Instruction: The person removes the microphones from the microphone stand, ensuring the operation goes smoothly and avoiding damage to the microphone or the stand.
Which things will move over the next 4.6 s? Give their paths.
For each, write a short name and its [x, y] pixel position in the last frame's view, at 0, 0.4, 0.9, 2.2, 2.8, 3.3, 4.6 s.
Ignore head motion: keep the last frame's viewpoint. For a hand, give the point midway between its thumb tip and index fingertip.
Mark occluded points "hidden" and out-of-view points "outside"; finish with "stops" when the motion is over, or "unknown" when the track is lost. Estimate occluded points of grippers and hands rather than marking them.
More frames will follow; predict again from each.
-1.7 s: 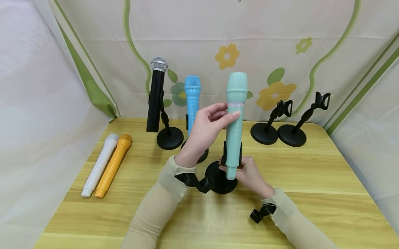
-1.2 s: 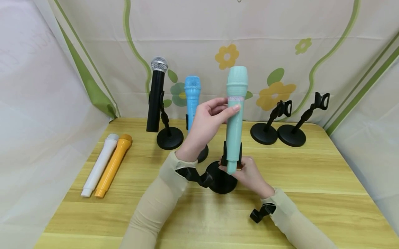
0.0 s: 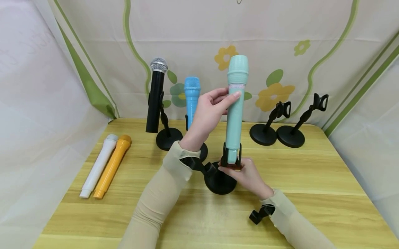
mint green microphone: [235, 110] [233, 107] [224, 101] [168, 86] [111, 94] [116, 128] [130, 170]
left hand: [237, 90] [234, 87] [221, 81] [162, 74] [103, 83] [110, 115] [133, 155]

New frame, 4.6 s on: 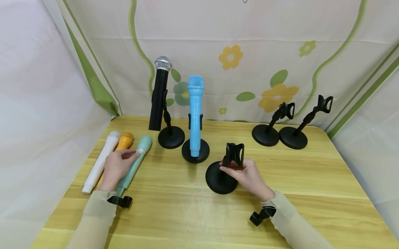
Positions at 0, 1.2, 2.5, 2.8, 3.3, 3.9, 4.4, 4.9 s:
left hand: [135, 152] [123, 171] [122, 143] [146, 138] [206, 147] [242, 151] [240, 157] [239, 157]

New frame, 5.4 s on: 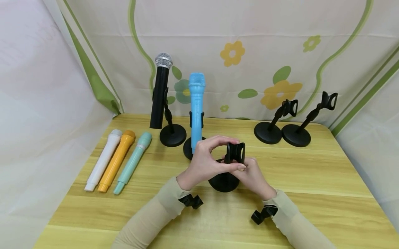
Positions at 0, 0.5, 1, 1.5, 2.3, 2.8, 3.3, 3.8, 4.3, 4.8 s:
black microphone stand: [226, 175] [226, 176] [227, 179] [227, 179] [227, 179] [226, 173] [226, 173] [231, 166] [241, 147] [243, 129]
left hand: [241, 157] [241, 157] [239, 161] [238, 162] [239, 162] [222, 148] [180, 131] [180, 132] [188, 138] [194, 137]
right hand: [227, 166] [227, 165] [227, 164] [226, 165] [227, 166] [225, 166] [225, 165] [230, 159] [240, 138] [242, 118]

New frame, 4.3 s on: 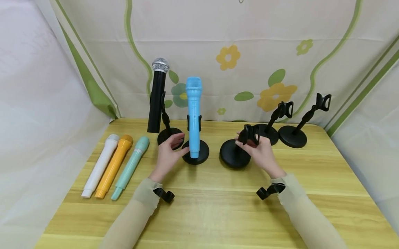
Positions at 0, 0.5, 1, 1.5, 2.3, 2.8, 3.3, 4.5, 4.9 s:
blue microphone: [195, 118] [195, 118] [195, 118] [194, 117] [208, 130] [221, 141] stops
black microphone stand: [238, 149] [240, 131] [241, 126] [241, 125] stops
black microphone stand: [201, 147] [201, 147] [201, 147] [201, 146] [202, 161] [211, 170] [211, 167] stops
left hand: [186, 141] [192, 140] [193, 139] [192, 138] [207, 151] [216, 157] [208, 126] [224, 130] [224, 129]
right hand: [237, 140] [239, 121] [238, 115] [240, 114] [244, 130] [226, 156] [215, 164] stops

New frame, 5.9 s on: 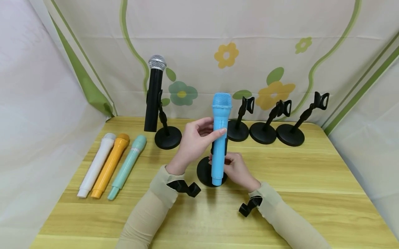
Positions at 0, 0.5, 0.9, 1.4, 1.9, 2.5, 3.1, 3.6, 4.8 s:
blue microphone: [219, 139] [220, 139] [220, 138] [221, 138] [221, 136] [221, 130] [222, 128] [221, 126] [221, 120]
left hand: [222, 125] [222, 124] [222, 123] [223, 122] [223, 120] [224, 114] [224, 110] [224, 108] [225, 100]

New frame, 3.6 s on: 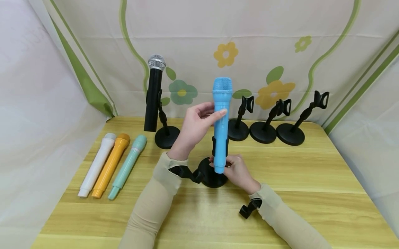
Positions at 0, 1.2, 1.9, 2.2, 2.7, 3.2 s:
blue microphone: [221, 125] [221, 119] [222, 113] [222, 111] [221, 102] [205, 81]
left hand: [223, 107] [224, 100] [224, 92] [225, 90] [221, 78] [202, 58]

